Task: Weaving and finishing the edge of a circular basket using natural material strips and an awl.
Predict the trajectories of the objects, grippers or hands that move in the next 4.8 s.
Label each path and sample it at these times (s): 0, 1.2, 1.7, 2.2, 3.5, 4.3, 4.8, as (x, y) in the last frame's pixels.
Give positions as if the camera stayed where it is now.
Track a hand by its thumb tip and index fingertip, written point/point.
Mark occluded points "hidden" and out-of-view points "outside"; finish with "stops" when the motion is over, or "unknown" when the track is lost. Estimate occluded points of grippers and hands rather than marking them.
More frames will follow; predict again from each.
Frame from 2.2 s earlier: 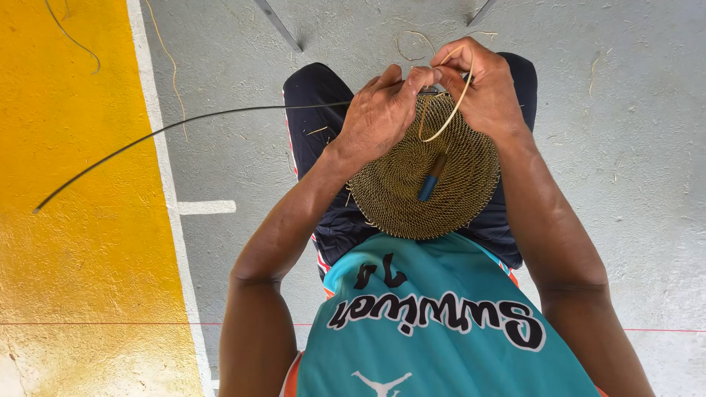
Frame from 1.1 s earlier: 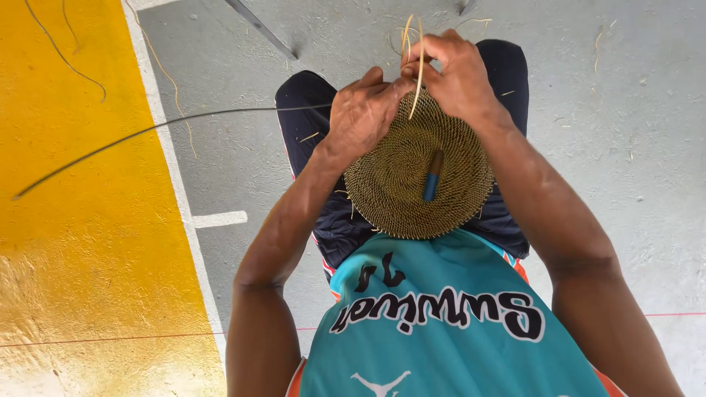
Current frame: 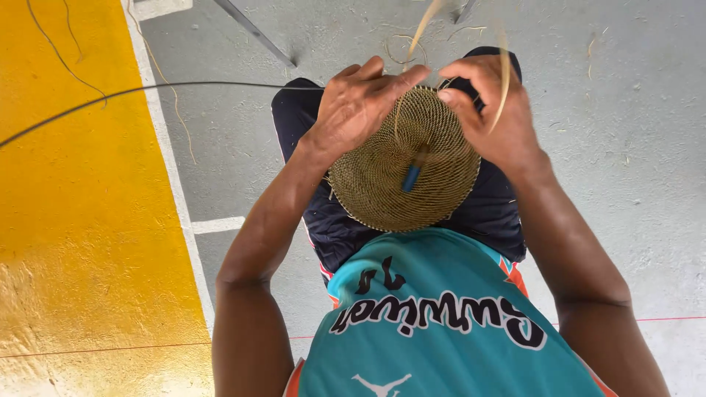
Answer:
pale weaving strip: (503, 72) (489, 193) (494, 193) (492, 205) (502, 57) (420, 30) (424, 30)
long black core strip: (149, 87) (177, 102) (173, 124) (166, 136) (180, 105) (172, 88) (163, 102)
left hand: (398, 92)/(419, 67) (410, 110)/(388, 83) (406, 108)/(383, 89) (394, 112)/(368, 99) (414, 102)/(413, 88) (405, 88)/(420, 74) (407, 91)/(420, 80)
right hand: (437, 94)/(447, 74) (426, 99)/(437, 98) (423, 103)/(436, 99) (412, 107)/(446, 105) (424, 110)/(429, 110) (447, 63)/(453, 54) (420, 110)/(415, 110)

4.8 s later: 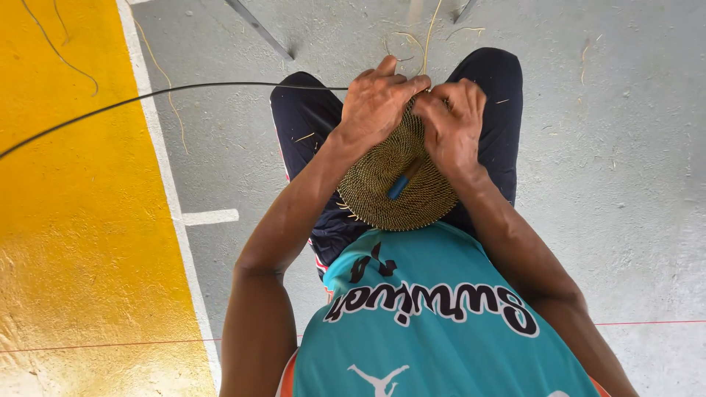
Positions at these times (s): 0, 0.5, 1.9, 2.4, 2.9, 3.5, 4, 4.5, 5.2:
pale weaving strip: (430, 31) (411, 123) (456, 94) (465, 91) (448, 78) (459, 80) (452, 89) (410, 59) (445, 57)
long black core strip: (165, 92) (173, 91) (176, 90) (177, 94) (178, 103) (176, 72) (176, 86) (181, 91) (176, 115)
left hand: (410, 91)/(424, 80) (413, 105)/(429, 95) (410, 91)/(415, 76) (413, 91)/(411, 84) (408, 91)/(412, 81) (416, 97)/(415, 83) (411, 100)/(424, 87) (417, 110)/(428, 89) (398, 95)/(413, 71)
right hand: (424, 110)/(419, 108) (433, 45)/(422, 39) (417, 82)/(429, 51) (417, 85)/(424, 58) (469, 74)/(476, 67) (432, 93)/(439, 83) (436, 81)/(444, 79) (401, 149)/(409, 114) (442, 122)/(449, 99)

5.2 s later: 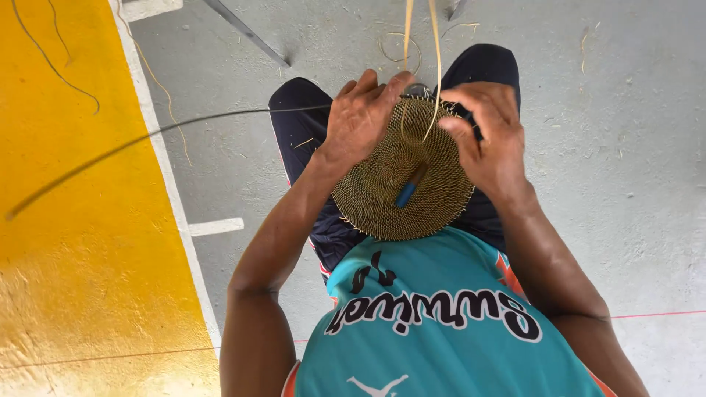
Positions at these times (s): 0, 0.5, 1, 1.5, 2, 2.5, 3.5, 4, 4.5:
pale weaving strip: (438, 61) (445, 42) (424, 41) (376, 165) (413, 135) (432, 130) (423, 125) (420, 122) (427, 109)
long black core strip: (165, 129) (160, 106) (159, 113) (176, 115) (158, 120) (172, 122) (169, 118) (166, 115) (174, 114)
left hand: (393, 98)/(407, 73) (391, 96)/(402, 74) (393, 98)/(401, 79) (391, 92)/(385, 91) (391, 92)/(392, 85) (391, 94)/(393, 77) (391, 97)/(395, 74) (389, 99)/(397, 82) (399, 98)/(395, 93)
right hand: (437, 127)/(443, 104) (402, 99)/(409, 94) (397, 129)/(403, 127) (358, 259)/(364, 259) (409, 59)/(409, 49) (418, 63)/(423, 59) (407, 83)/(411, 70) (401, 90)/(408, 58) (403, 141)/(406, 126)

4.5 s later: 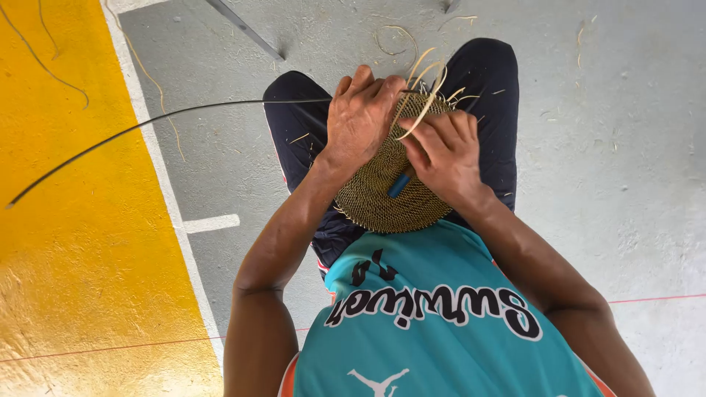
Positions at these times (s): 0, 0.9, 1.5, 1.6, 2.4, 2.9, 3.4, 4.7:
pale weaving strip: (428, 105) (358, 177) (444, 38) (441, 29) (437, 39) (445, 47) (392, 152) (436, 139)
long black core strip: (165, 115) (162, 133) (165, 120) (171, 128) (171, 127) (176, 125) (156, 124) (173, 142)
left hand: (398, 93)/(395, 89) (399, 96)/(394, 93) (385, 94)/(390, 87) (389, 94)/(396, 84) (396, 97)/(398, 73) (396, 96)/(391, 87) (385, 92)/(388, 80) (391, 95)/(395, 77)
right hand: (404, 139)/(407, 124) (382, 223)/(381, 218) (406, 94)/(413, 92) (409, 74)/(413, 74) (404, 102)/(408, 97) (412, 123)/(410, 120) (418, 81)/(408, 64) (405, 76)/(413, 66)

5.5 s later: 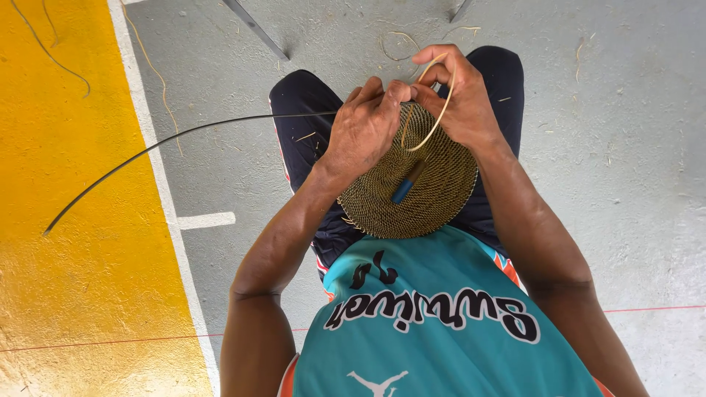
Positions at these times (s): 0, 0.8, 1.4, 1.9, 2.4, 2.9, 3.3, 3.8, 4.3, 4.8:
pale weaving strip: (438, 119) (386, 85) (373, 126) (395, 143) (396, 133) (414, 118) (427, 118) (468, 57) (446, 75) (407, 175)
long black core strip: (176, 136) (175, 140) (181, 157) (178, 94) (182, 131) (196, 145) (199, 134) (185, 128) (176, 124) (174, 125)
left hand: (398, 104)/(402, 88) (400, 103)/(398, 94) (400, 103)/(395, 106) (421, 115)/(422, 94) (401, 116)/(378, 104) (415, 107)/(386, 93) (416, 107)/(409, 100) (414, 107)/(403, 104) (407, 101)/(396, 104) (405, 104)/(395, 102)
right hand: (410, 93)/(421, 61) (400, 178)/(402, 165) (410, 172)/(403, 167) (431, 112)/(441, 100) (433, 110)/(443, 106) (439, 110)/(446, 104) (439, 111)/(442, 105) (421, 116)/(427, 107) (388, 193)/(403, 180) (381, 278)/(376, 270)

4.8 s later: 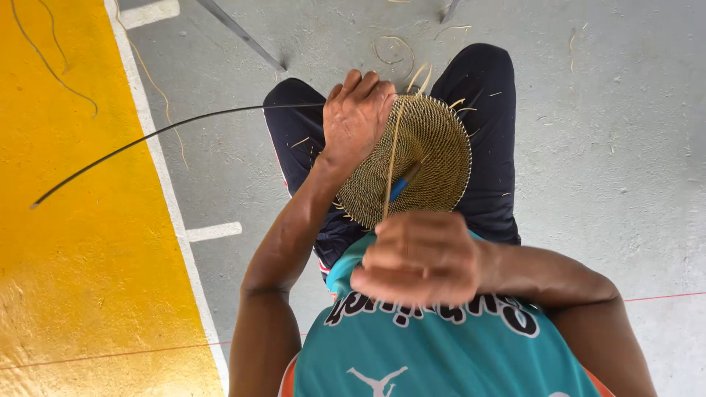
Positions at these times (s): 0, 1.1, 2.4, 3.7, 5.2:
pale weaving strip: (393, 160) (442, 142) (432, 120) (426, 83) (444, 32)
long black core strip: (171, 127) (176, 127) (170, 127) (188, 126) (179, 128)
right hand: (372, 263)/(366, 254) (418, 78)/(419, 68) (409, 86)/(410, 86) (391, 165)/(399, 132) (402, 102)/(408, 93)

